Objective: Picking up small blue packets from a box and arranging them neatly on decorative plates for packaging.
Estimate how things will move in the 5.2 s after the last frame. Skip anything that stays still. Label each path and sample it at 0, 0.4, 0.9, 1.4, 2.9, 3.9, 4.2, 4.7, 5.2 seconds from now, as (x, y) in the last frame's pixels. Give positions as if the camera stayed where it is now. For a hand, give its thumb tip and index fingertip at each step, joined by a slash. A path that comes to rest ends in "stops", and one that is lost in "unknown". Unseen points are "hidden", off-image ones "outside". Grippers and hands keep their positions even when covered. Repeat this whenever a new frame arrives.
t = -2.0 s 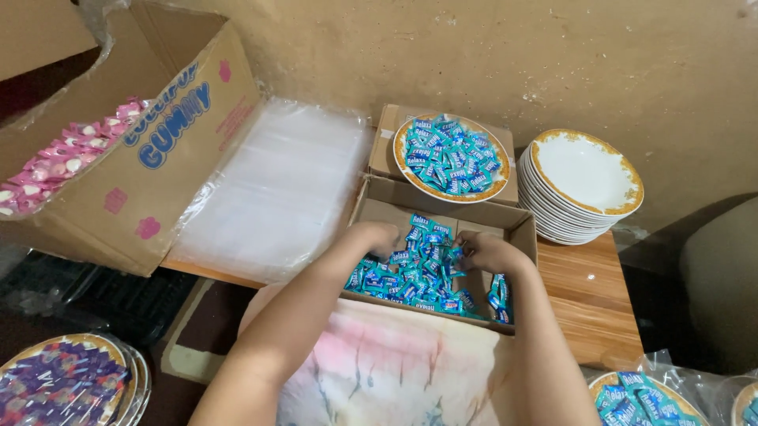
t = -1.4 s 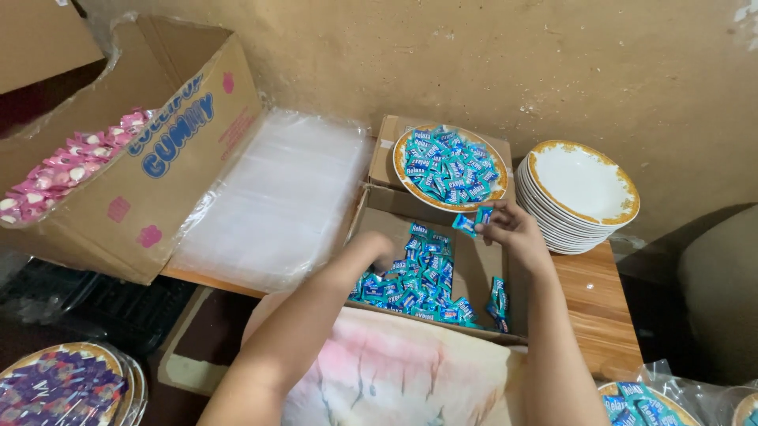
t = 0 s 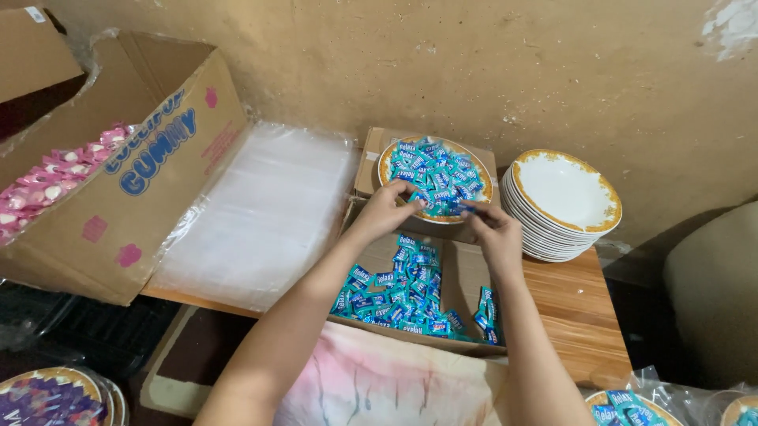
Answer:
gold-rimmed plate of blue candies: (436, 179) (436, 179) (436, 179) (442, 180) (441, 181) (448, 180) (443, 180) (451, 175) (448, 175)
clear plastic bag: hidden hidden hidden hidden (438, 145) (442, 158) (439, 162) (448, 167) (447, 171)
left hand: (422, 206)/(419, 198) (411, 186)/(410, 162) (437, 189)/(431, 168) (410, 165)/(404, 155) (387, 161)/(377, 150) (394, 183)/(379, 161) (392, 176)/(386, 172) (402, 184)/(398, 181) (398, 191)/(396, 188)
right hand: (464, 217)/(466, 208) (469, 210)/(461, 196) (464, 205)/(468, 189) (490, 204)/(507, 189) (470, 212)/(485, 209) (462, 209)/(483, 211) (486, 207)/(488, 207) (470, 209)/(493, 206) (463, 215)/(476, 215)

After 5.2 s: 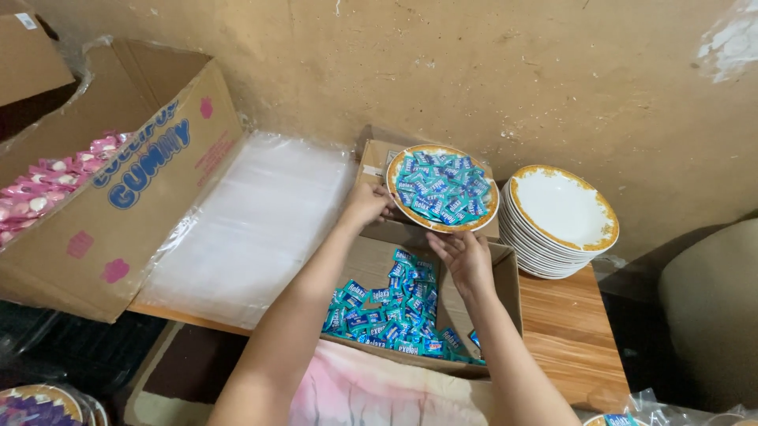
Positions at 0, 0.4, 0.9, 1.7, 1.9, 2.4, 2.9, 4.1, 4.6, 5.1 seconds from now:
gold-rimmed plate of blue candies: (442, 188) (443, 189) (448, 186) (446, 185) (449, 182) (468, 178) (456, 182) (446, 183) stops
clear plastic bag: (441, 183) (441, 186) (446, 187) (443, 189) (447, 190) (463, 203) (451, 208) (444, 222) (442, 220) (441, 227)
left hand: (392, 203)/(390, 199) (393, 201)/(390, 209) (397, 211)/(400, 214) (402, 221)/(404, 227) (404, 218)/(406, 225) (404, 238)/(398, 244) (404, 228)/(395, 235) (397, 233)/(383, 229) (392, 192)/(386, 203) (394, 213)/(389, 208)
right hand: (457, 229)/(470, 228) (472, 222)/(486, 212) (467, 217)/(494, 212) (469, 219)/(489, 208) (467, 215)/(495, 207) (474, 211)/(504, 206) (463, 216)/(489, 204) (393, 334)/(368, 323) (455, 246)/(457, 226) (502, 222)/(512, 222)

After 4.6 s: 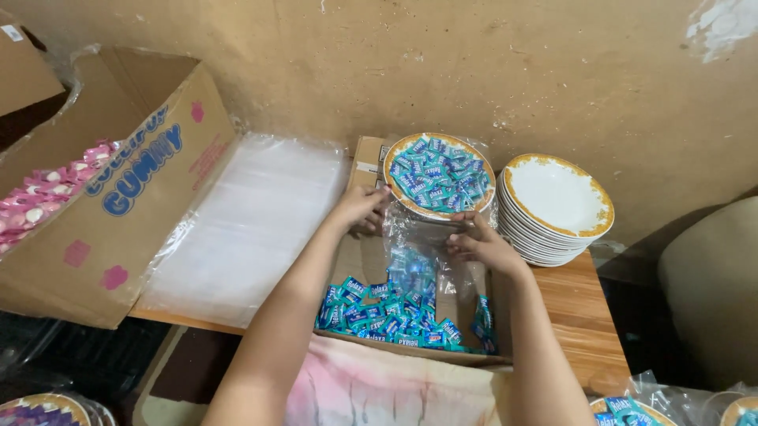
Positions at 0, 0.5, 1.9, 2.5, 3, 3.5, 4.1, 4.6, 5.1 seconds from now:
gold-rimmed plate of blue candies: (439, 175) (438, 179) (430, 194) (428, 194) (425, 195) (424, 196) (416, 204) (434, 203) (519, 260)
clear plastic bag: (437, 213) (437, 220) (428, 219) (430, 209) (426, 208) (424, 203) (416, 208) (434, 208) (518, 259)
left hand: (387, 187)/(381, 198) (389, 208)/(384, 203) (363, 205)/(365, 205) (389, 219)/(379, 222) (392, 210)/(378, 219) (394, 211)/(374, 210) (387, 210)/(372, 208) (396, 228)/(361, 199) (465, 284)/(466, 222)
right hand: (451, 237)/(453, 218) (498, 212)/(508, 212) (492, 227)/(489, 238) (492, 224)/(491, 233) (498, 220)/(479, 231) (484, 226)/(481, 238) (472, 238)/(485, 246) (498, 255)/(508, 261) (593, 325)/(619, 329)

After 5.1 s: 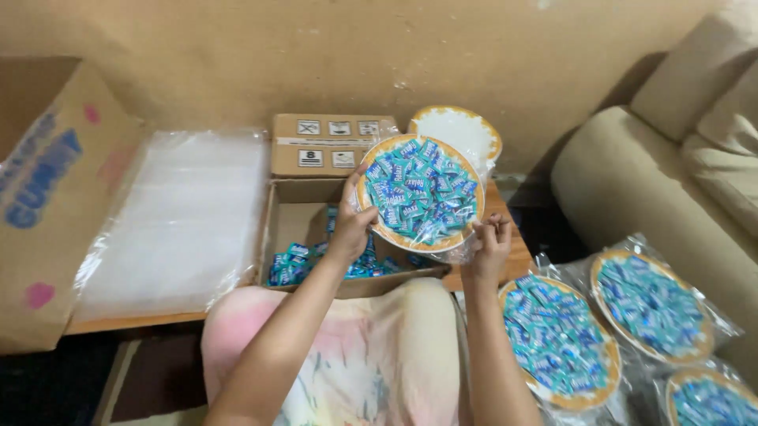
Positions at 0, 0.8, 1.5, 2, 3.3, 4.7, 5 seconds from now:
gold-rimmed plate of blue candies: (420, 193) (538, 301) (560, 346) (560, 346) hidden hidden hidden
clear plastic bag: (423, 195) (536, 303) (559, 348) (559, 348) hidden hidden hidden
empty gold-rimmed white plate: (456, 134) (456, 134) (456, 134) (443, 133) (326, 157) (345, 155) (345, 155)
left hand: (377, 217)/(369, 165) (523, 273)/(519, 263) (476, 237)/(471, 214) (428, 162)/(417, 145) (287, 176)/(275, 155) (241, 224)/(246, 221) (245, 222)/(249, 217)
right hand: (476, 225)/(493, 223) (581, 355)/(612, 345) (528, 274)/(540, 260) (465, 159)/(486, 167) (368, 164)/(378, 152) (322, 190)/(313, 185) (323, 189)/(314, 181)

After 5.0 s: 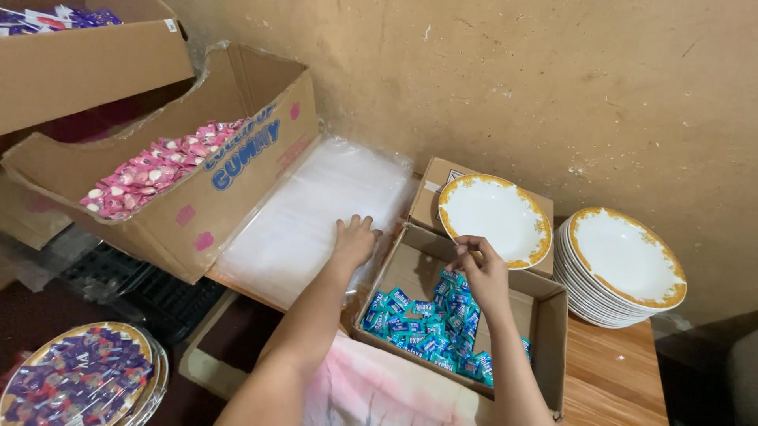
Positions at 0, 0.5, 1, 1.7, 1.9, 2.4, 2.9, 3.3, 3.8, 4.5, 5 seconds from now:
clear plastic bag: (315, 220) (315, 220) (315, 220) (325, 218) (328, 216) (450, 211) (480, 238) (533, 228) (517, 206) (545, 242) (497, 247)
left hand: (369, 241)/(375, 237) (378, 229)/(375, 227) (376, 223)/(373, 221) (383, 193)/(386, 193) (399, 185)/(400, 185) (483, 242)/(499, 233) (490, 270)/(507, 269) (465, 272)/(498, 250) (428, 203)/(435, 202) (463, 249)/(466, 257) (407, 189)/(406, 174)
right hand: (462, 252)/(456, 240) (459, 255)/(455, 243) (486, 249)/(482, 239) (487, 248)/(483, 238) (488, 246)/(484, 236) (550, 235)/(542, 222) (558, 261)/(572, 236) (604, 264)/(616, 255) (597, 250)/(613, 233) (620, 265)/(671, 284) (585, 287)/(577, 249)

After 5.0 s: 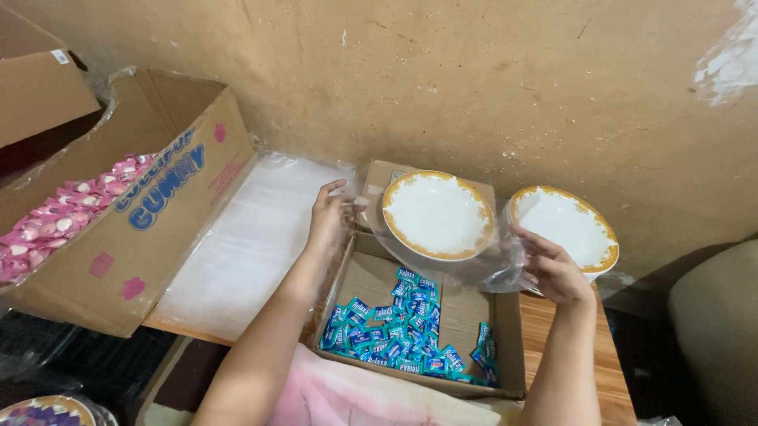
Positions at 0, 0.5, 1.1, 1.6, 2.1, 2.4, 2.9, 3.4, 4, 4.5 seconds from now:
empty gold-rimmed white plate: (438, 215) (438, 215) (438, 215) (438, 215) (442, 214) (445, 216) (445, 305) (445, 272) (440, 262) (443, 231)
clear plastic bag: (438, 243) (467, 203) (505, 231) (455, 210) (430, 187) (443, 198) (440, 200) (439, 204) (440, 200) (444, 181)
left hand: (346, 198)/(344, 182) (344, 189)/(337, 176) (419, 232)/(425, 210) (424, 214)/(426, 206) (371, 186)/(368, 177) (391, 198)/(387, 188) (395, 197)/(391, 192) (396, 195)/(396, 192) (400, 220)/(399, 201) (391, 200)/(387, 185)
right hand: (527, 265)/(515, 230) (561, 236)/(582, 215) (559, 243)/(550, 228) (468, 233)/(464, 209) (494, 238)/(507, 228) (471, 245)/(501, 234) (499, 282)/(496, 258) (500, 273)/(495, 250) (494, 268)/(498, 237) (486, 249)/(500, 231)

